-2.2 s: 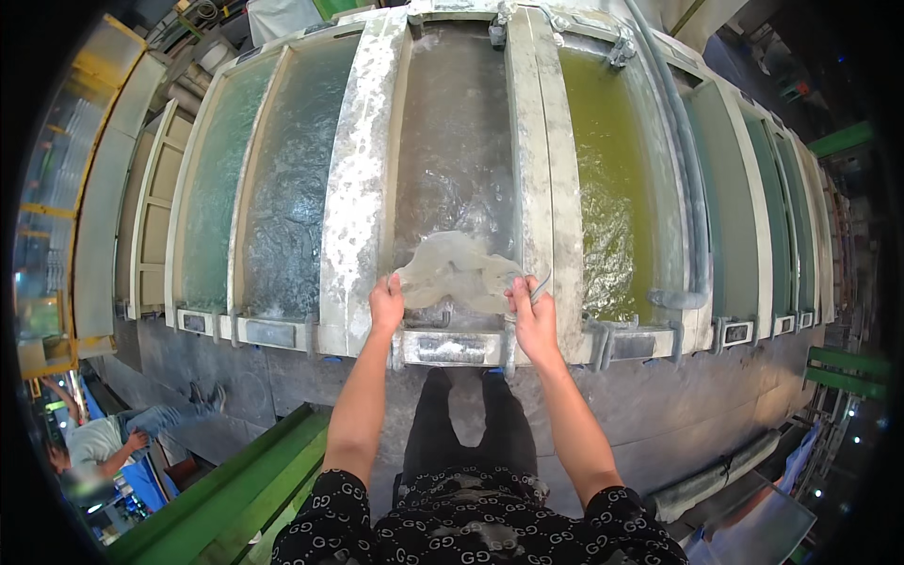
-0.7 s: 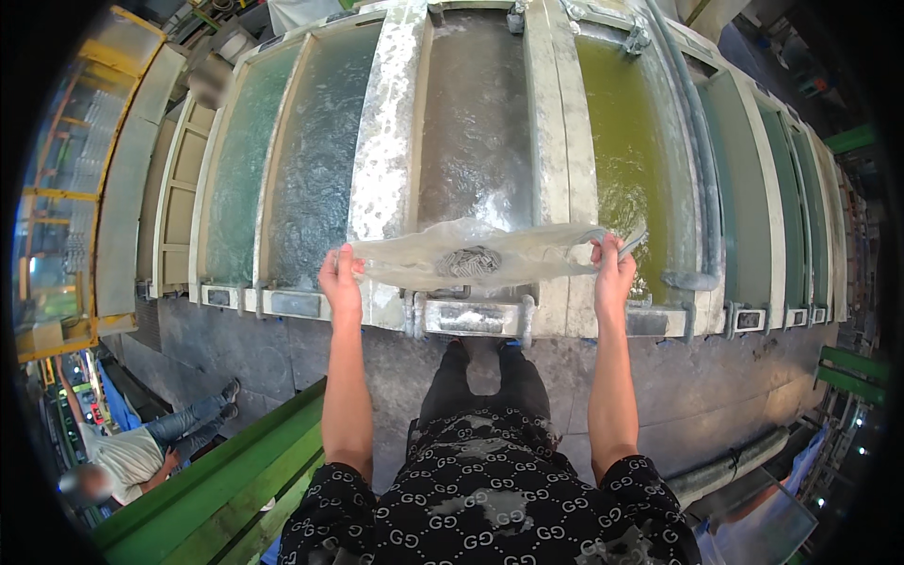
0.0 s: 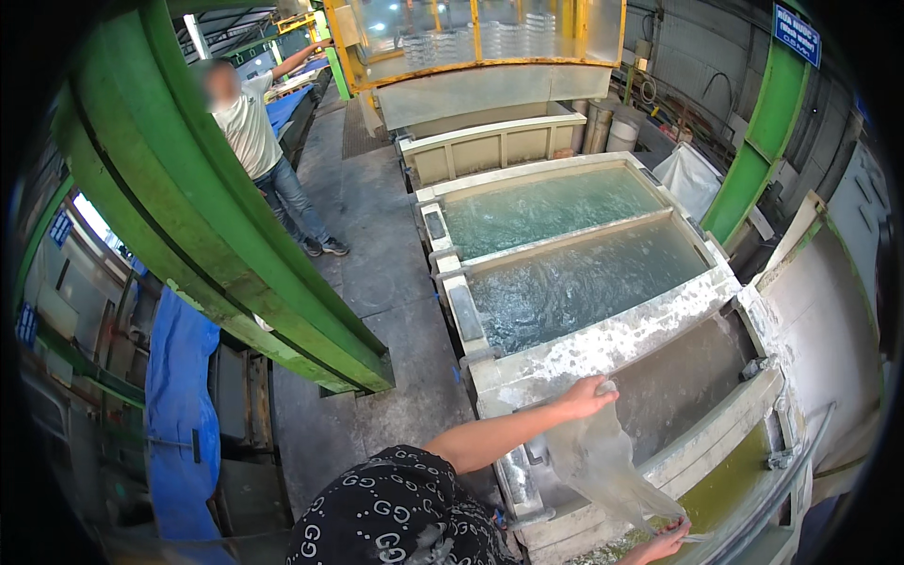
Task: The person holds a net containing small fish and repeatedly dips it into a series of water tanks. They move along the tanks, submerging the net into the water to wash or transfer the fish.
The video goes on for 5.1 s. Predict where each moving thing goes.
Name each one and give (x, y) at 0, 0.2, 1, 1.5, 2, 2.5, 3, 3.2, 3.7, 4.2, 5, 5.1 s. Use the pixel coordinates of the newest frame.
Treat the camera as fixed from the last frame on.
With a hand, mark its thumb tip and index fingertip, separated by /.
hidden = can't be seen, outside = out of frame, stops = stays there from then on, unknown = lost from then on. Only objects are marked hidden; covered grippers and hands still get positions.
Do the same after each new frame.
white mesh net bag with small contents: (599, 466) (598, 464) (620, 462) (651, 465) (653, 471) (656, 489) (657, 473) (656, 471) (651, 470) (640, 466) (647, 472) (648, 468)
left hand: (614, 394)/(603, 381) (615, 396)/(603, 385) (633, 390)/(634, 391) (758, 432)/(772, 420) (796, 405)/(796, 406) (789, 407)/(790, 404) (776, 366)/(775, 369) (778, 368)/(777, 374) (766, 367)/(765, 375) (725, 366)/(724, 376) (728, 370)/(725, 375) (702, 374)/(699, 375)
right hand: (687, 524)/(685, 514) (684, 519)/(681, 510) (702, 506)/(693, 500) (788, 450)/(783, 430) (809, 414)/(795, 411) (798, 418)/(785, 416) (815, 455)/(811, 445) (820, 467)/(815, 454) (807, 467)/(804, 453) (781, 464)/(776, 453) (789, 465)/(785, 451) (795, 459)/(791, 444)

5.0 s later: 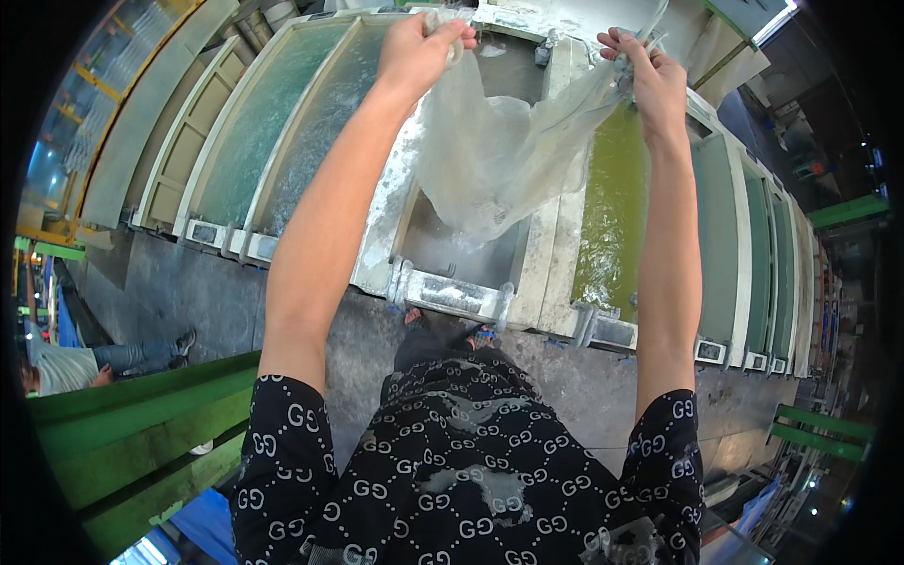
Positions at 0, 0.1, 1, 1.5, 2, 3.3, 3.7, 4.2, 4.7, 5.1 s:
white mesh net bag with small contents: (492, 165) (488, 162) (498, 172) (511, 164) (500, 167) (506, 174) (500, 172) (503, 168) (506, 173) (480, 170)
left hand: (455, 26)/(461, 34) (440, 55)/(444, 61) (456, 31)/(463, 39) (429, 53)/(432, 55) (409, 65)/(414, 68) (429, 91)/(434, 96) (415, 112)/(421, 115) (426, 52)/(435, 55) (411, 88)/(415, 93) (393, 101)/(398, 106)
right hand: (624, 33)/(609, 33) (618, 16)/(601, 17) (602, 89)/(587, 92) (573, 60)/(558, 64) (556, 31)/(545, 38) (546, 82)/(532, 85) (556, 46)/(537, 51) (559, 82)/(545, 88) (578, 79)/(565, 81) (571, 86)/(556, 90)

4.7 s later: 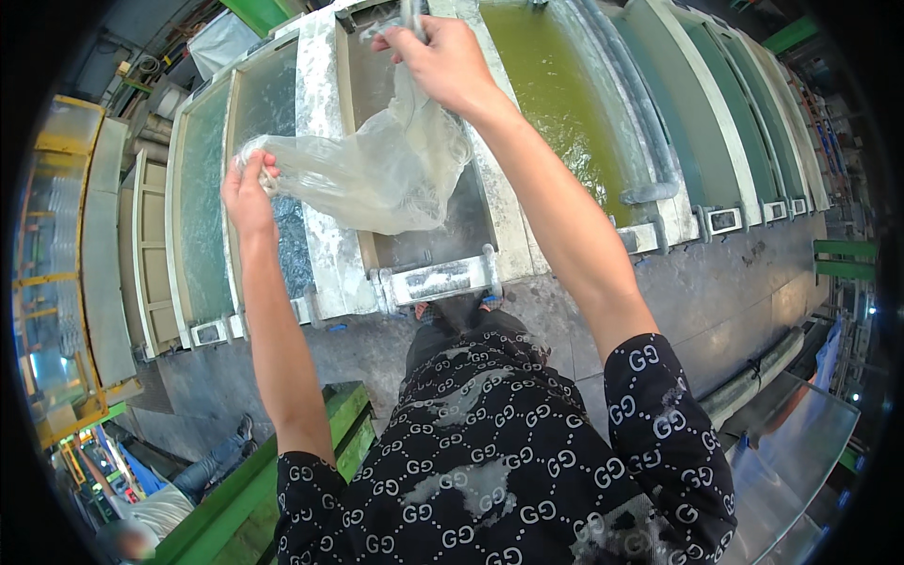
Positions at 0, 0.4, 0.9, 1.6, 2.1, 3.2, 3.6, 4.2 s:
white mesh net bag with small contents: (386, 177) (364, 185) (216, 241) (171, 273) (192, 271) (207, 264) (197, 263) (206, 261)
left hand: (261, 150)/(268, 150) (259, 167)/(266, 168) (88, 219)/(94, 204) (126, 276)/(131, 272) (164, 272)/(173, 266) (199, 280)/(205, 276) (162, 268)/(167, 257) (177, 264)/(183, 255)
right hand: (393, 39)/(389, 48) (400, 47)/(393, 58) (169, 11)/(177, 12) (169, 194)/(177, 192) (211, 222)/(214, 219) (197, 249)/(202, 246) (239, 247)/(245, 247) (239, 255)/(246, 253)

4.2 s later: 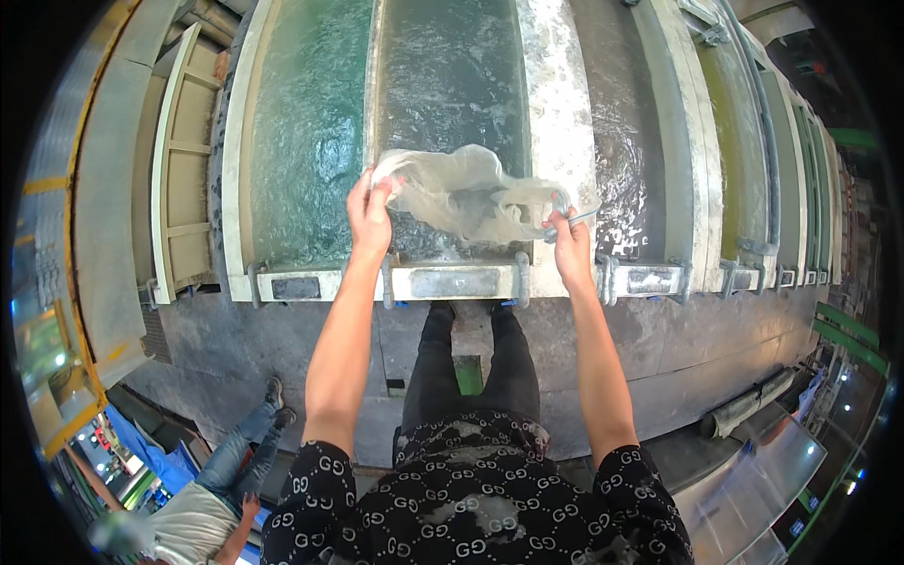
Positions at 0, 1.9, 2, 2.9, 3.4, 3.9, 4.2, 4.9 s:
white mesh net bag with small contents: (466, 196) (481, 186) (482, 187) (469, 190) (491, 189) (479, 195) stops
left hand: (383, 180)/(389, 167) (396, 184)/(399, 173) (392, 182)/(396, 167) (389, 205)/(393, 192) (410, 203)/(406, 201) (314, 194)/(331, 177) (307, 197)/(323, 183) (247, 163)/(272, 151)
right hand: (557, 213)/(551, 210) (559, 223)/(551, 213) (557, 225)/(549, 218) (552, 210)/(544, 212) (578, 199)/(565, 201) (663, 203)/(649, 201) (670, 207)/(656, 213) (714, 182)/(698, 189)

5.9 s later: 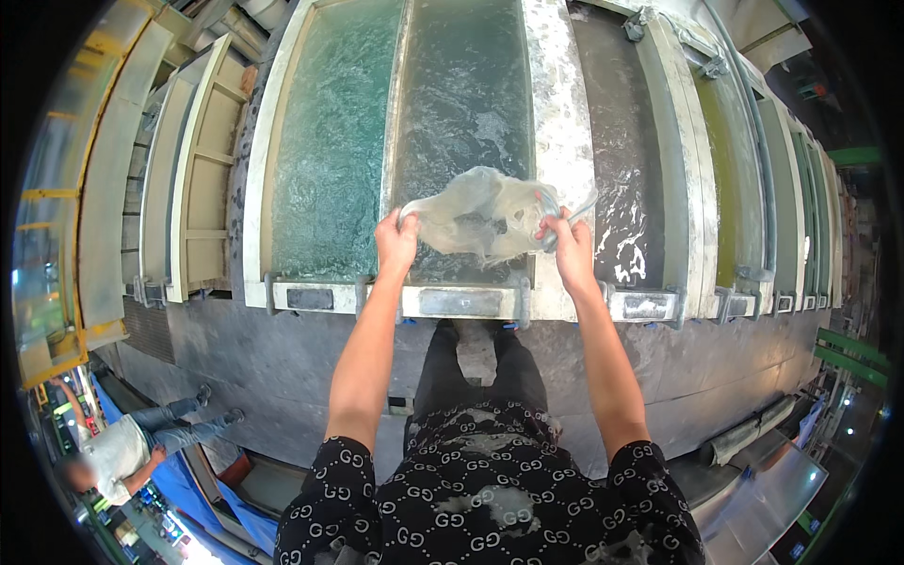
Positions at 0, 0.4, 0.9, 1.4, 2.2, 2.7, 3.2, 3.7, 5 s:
white mesh net bag with small contents: (477, 215) (463, 219) (470, 230) (359, 248) (198, 255) (202, 250) (200, 247) (164, 250) (208, 269)
left hand: (409, 214)/(413, 211) (401, 225)/(398, 225) (369, 220)/(378, 216) (201, 208)/(219, 208) (111, 235)/(120, 229) (158, 236)/(165, 230) (157, 234)/(163, 228) (135, 226)/(142, 226) (97, 108)/(116, 112)
right hand: (551, 218)/(540, 221) (536, 215)/(526, 216) (576, 223)/(565, 227) (578, 156)/(566, 173) (234, 148)/(244, 157) (248, 185)/(250, 194) (233, 199)/(236, 207) (204, 201)/(206, 211) (176, 26)/(212, 38)

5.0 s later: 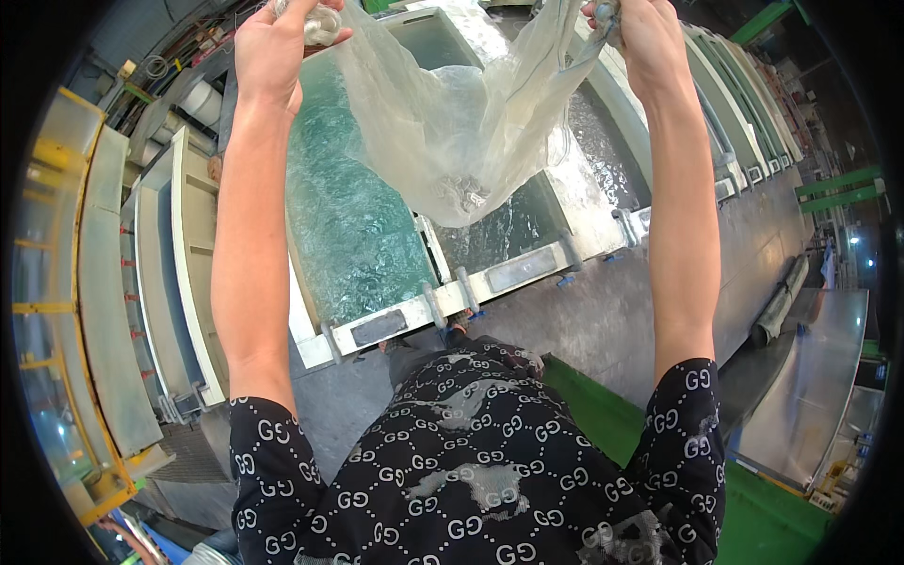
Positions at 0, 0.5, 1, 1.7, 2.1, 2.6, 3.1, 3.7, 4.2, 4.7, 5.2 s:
white mesh net bag with small contents: (455, 141) (501, 138) (530, 153) (549, 154) (541, 155) (539, 163) (522, 156) (331, 179) (283, 229) (290, 247) (286, 249)
left hand: outside/(333, 1) outside (463, 12)/(469, 23) (401, 12)/(411, 17) (418, 12)/(427, 19) (452, 39)/(455, 52) (404, 23)/(413, 35) (189, 124)/(202, 129) (226, 239)/(235, 243) (270, 274)/(276, 278) (245, 267)/(253, 265)
right hand: outside (635, 0)/outside (634, 57)/(623, 63) (641, 40)/(632, 50) (633, 41)/(625, 49) (650, 38)/(645, 46) (645, 36)/(640, 47) outside (327, 146)/(330, 151) (285, 189)/(290, 190) (318, 201)/(319, 199)

